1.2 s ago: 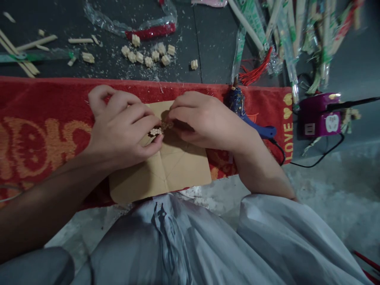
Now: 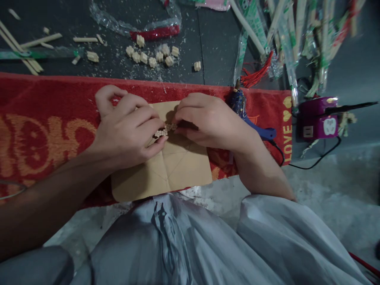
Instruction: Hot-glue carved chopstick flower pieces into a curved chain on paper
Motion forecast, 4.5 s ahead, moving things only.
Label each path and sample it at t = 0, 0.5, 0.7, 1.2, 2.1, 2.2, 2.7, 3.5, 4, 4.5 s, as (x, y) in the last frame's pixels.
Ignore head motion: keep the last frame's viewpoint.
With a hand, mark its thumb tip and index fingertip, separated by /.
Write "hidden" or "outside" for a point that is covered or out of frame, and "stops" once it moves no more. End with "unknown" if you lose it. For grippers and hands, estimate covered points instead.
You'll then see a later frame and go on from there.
curved chain of carved wooden flowers: (161, 133) (161, 133) (161, 133) (161, 134) (160, 134) (159, 132) (159, 133) (154, 124) (155, 122) (157, 122)
left hand: (163, 129)/(159, 129) (167, 133)/(165, 124) (165, 130)/(166, 126) (166, 132)/(167, 128) (160, 132)/(161, 125) (159, 131)/(162, 124) (163, 132)/(163, 126) (163, 124)/(160, 120) (160, 124)/(162, 116) (161, 125)/(162, 117)
right hand: (179, 125)/(173, 130) (180, 125)/(174, 128) (180, 125)/(174, 128) (182, 122)/(170, 128) (178, 122)/(171, 127) (178, 121)/(171, 127) (178, 122)/(171, 126) (165, 120)/(168, 122) (167, 116)/(169, 119) (169, 119)/(167, 121)

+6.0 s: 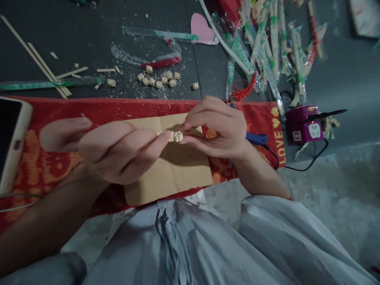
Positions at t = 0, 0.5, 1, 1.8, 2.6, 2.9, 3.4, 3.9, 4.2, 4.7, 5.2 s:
curved chain of carved wooden flowers: (172, 136) (170, 138) (164, 135) (165, 135) (162, 141) stops
right hand: (176, 138)/(176, 136) (181, 140)/(177, 141) (177, 130)/(174, 126) (176, 133)/(172, 127) (179, 136)/(173, 135) (181, 134)/(174, 135) (181, 132)/(174, 134) (183, 134)/(174, 132) (183, 134)/(175, 132) (184, 129)/(175, 133) (185, 124)/(175, 129)

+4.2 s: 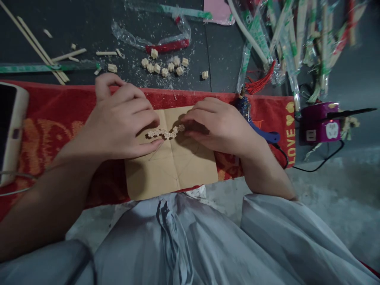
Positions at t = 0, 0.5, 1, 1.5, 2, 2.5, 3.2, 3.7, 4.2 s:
left hand: (164, 133)/(152, 129) (158, 132)/(155, 127) (152, 129)/(155, 127) (150, 128)/(155, 128) (147, 127)/(150, 130) (142, 122)/(143, 133) (158, 129)/(160, 127) (175, 134)/(169, 128) (175, 136)/(170, 132)
right hand: (188, 128)/(179, 126) (190, 123)/(179, 126) (191, 118)/(180, 122) (190, 121)/(178, 125) (191, 121)/(178, 126) (192, 120)/(178, 125) (190, 127)/(178, 124) (183, 127)/(176, 125) (182, 125)/(176, 127)

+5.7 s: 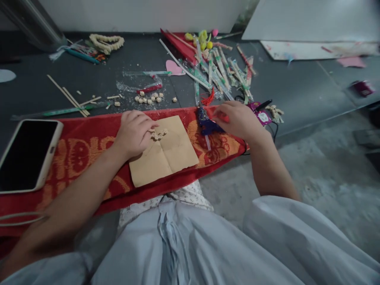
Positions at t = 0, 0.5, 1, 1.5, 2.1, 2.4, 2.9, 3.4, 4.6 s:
small carved wooden flower piece: (175, 100) (175, 100) (172, 98) (166, 97) (159, 127) (160, 129) (163, 134) (159, 125) (172, 132)
left hand: (149, 132)/(158, 129) (149, 130)/(157, 130) (150, 129)/(159, 129) (152, 127)/(159, 126) (158, 127)/(159, 122) (161, 131)/(158, 123) (162, 133)/(156, 127) (157, 128)/(152, 116) (135, 123)/(140, 117)
right hand: (214, 118)/(212, 118) (208, 117)/(204, 115) (172, 98)/(174, 93) (167, 98)/(167, 100) (158, 129)/(157, 125) (161, 129)/(158, 128) (163, 136)/(159, 129) (162, 123)/(157, 124) (177, 133)/(176, 136)

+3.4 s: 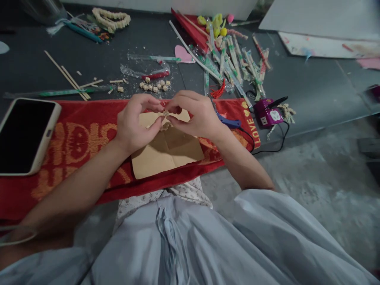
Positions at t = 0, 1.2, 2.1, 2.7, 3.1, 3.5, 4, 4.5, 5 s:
small carved wooden flower piece: (165, 113) (178, 124) stops
left hand: (162, 118)/(157, 104) (138, 111)/(143, 105) (139, 116)/(149, 109) stops
right hand: (168, 112)/(162, 113) (181, 126)/(180, 129) (180, 123)/(177, 126) stops

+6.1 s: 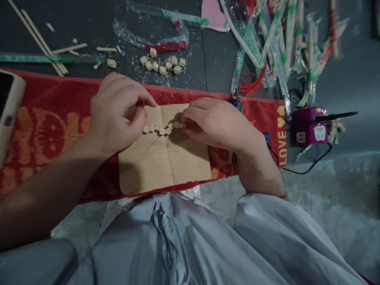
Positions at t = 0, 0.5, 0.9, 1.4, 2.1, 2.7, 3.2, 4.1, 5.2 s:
left hand: (136, 108)/(152, 108) (133, 110)/(151, 106) (132, 109)/(150, 106) (132, 107)/(150, 106) (135, 119)/(157, 120) (137, 114)/(155, 118) (138, 114)/(154, 117) (143, 115)/(155, 118) (142, 109)/(154, 111)

